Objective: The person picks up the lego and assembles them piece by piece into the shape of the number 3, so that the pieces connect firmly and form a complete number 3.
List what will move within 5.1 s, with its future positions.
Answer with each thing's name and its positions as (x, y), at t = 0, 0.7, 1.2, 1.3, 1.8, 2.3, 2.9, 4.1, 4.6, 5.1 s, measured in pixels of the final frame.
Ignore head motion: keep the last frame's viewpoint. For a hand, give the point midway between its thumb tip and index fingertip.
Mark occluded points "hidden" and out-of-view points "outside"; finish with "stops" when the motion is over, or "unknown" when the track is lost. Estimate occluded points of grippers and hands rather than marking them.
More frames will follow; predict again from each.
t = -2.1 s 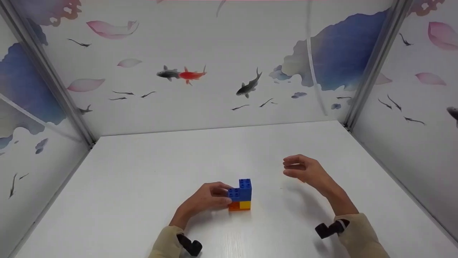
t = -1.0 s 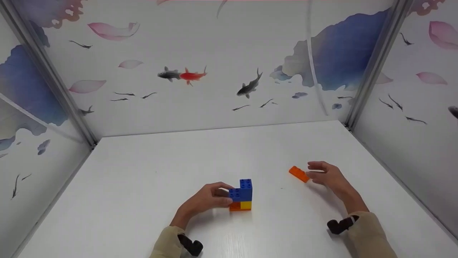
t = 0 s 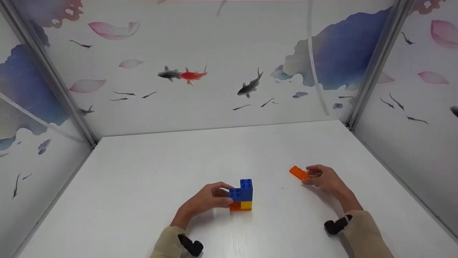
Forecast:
long orange lego brick: (300, 173) (300, 174) (296, 169) (294, 168) (289, 162) (278, 159) (259, 159) (240, 175) (239, 180) (240, 183)
right hand: (306, 176) (307, 176) (303, 171) (302, 169) (296, 165) (287, 162) (268, 163) (250, 176) (249, 181) (249, 182)

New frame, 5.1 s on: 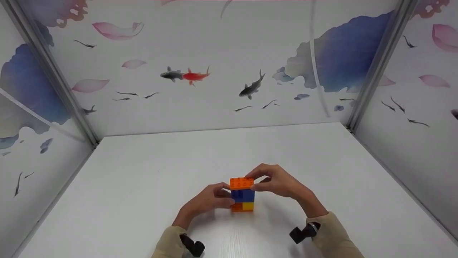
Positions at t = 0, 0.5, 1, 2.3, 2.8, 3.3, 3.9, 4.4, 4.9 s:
long orange lego brick: (242, 183) (242, 183) (242, 183) (241, 177) (240, 169) (242, 160) (240, 162) (239, 164) (239, 166)
blue, yellow and orange lego stack: (243, 198) (243, 198) (243, 198) (243, 195) (243, 191) (245, 181) stops
left hand: (239, 196) (239, 196) (239, 196) (238, 191) (237, 184) (236, 182) (237, 184) stops
right hand: (251, 183) (252, 183) (252, 183) (251, 181) (251, 183) (254, 174) (252, 175) (251, 181) (250, 182)

